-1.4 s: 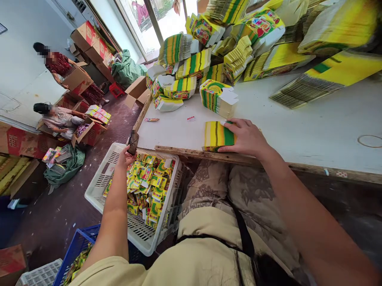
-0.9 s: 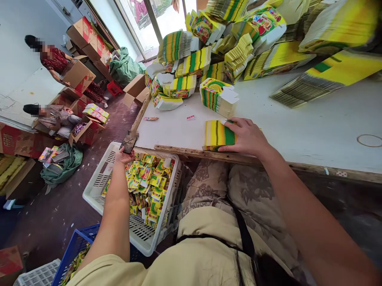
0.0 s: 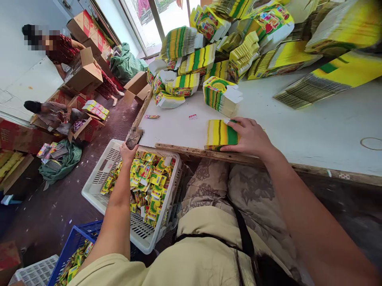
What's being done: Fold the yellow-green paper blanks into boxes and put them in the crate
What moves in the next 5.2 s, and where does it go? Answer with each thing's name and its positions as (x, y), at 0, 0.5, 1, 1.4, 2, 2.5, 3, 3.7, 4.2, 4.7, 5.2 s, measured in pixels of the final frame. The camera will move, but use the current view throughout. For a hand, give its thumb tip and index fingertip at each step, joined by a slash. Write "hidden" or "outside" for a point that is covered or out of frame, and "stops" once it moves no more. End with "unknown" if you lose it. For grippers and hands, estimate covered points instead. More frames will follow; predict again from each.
stack of yellow-green paper blanks: (222, 133) (222, 134) (221, 134) (221, 134) (223, 134) (235, 134) (236, 132) (236, 131) (236, 125) (235, 128) (235, 130)
left hand: (138, 145)/(127, 142) (140, 143)/(130, 141) (138, 145)/(127, 143) (183, 144)/(166, 127) (224, 149)/(217, 117) (220, 149)/(223, 126) (221, 148)/(225, 122) (222, 148)/(225, 121) (224, 145)/(224, 120) (225, 147)/(225, 121) (236, 143)/(227, 118)
right hand: (219, 147)/(223, 123) (219, 148)/(222, 123) (218, 148)/(222, 122) (218, 148)/(223, 123) (224, 148)/(224, 124) (246, 140)/(253, 111) (264, 156)/(257, 146) (258, 145)/(258, 150) (238, 146)/(237, 142) (259, 142)/(257, 141) (259, 146)/(254, 144)

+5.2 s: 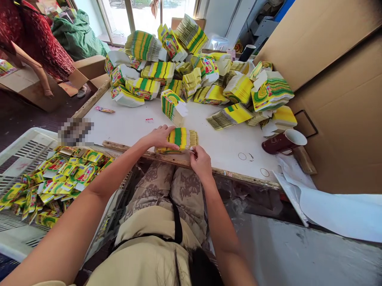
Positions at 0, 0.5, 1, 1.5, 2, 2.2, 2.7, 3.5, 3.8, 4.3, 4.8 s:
left hand: (179, 149)/(176, 128) (180, 148)/(175, 131) (179, 147)/(175, 131) (180, 147)/(175, 131) (180, 147)/(175, 131) (180, 147)/(175, 131) (181, 141)/(171, 129) (184, 142)/(172, 128) (184, 143)/(172, 129) (183, 140)/(172, 128) (183, 139)/(171, 127)
right hand: (193, 153)/(190, 152) (193, 160)/(193, 158) (195, 150)/(193, 153) (192, 148)/(193, 148) (187, 149)/(188, 155) (191, 149)/(189, 152) (182, 144)/(182, 148) (191, 146)/(190, 148) (194, 156)/(197, 159) (196, 146)/(192, 144) (192, 143)/(191, 143)

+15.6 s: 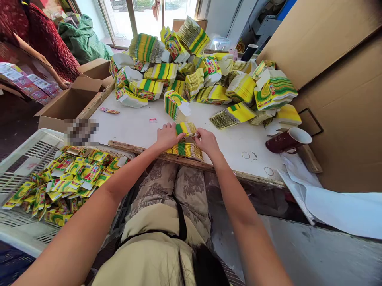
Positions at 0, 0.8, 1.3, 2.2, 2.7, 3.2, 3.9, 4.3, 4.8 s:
right hand: (194, 138)/(194, 136) (185, 139)/(186, 143) (198, 151)/(197, 151) (193, 137)/(193, 138) (181, 139)/(181, 141) (196, 142)/(192, 142) (196, 138)/(194, 139) (193, 135)/(193, 137) (190, 137)/(189, 140)

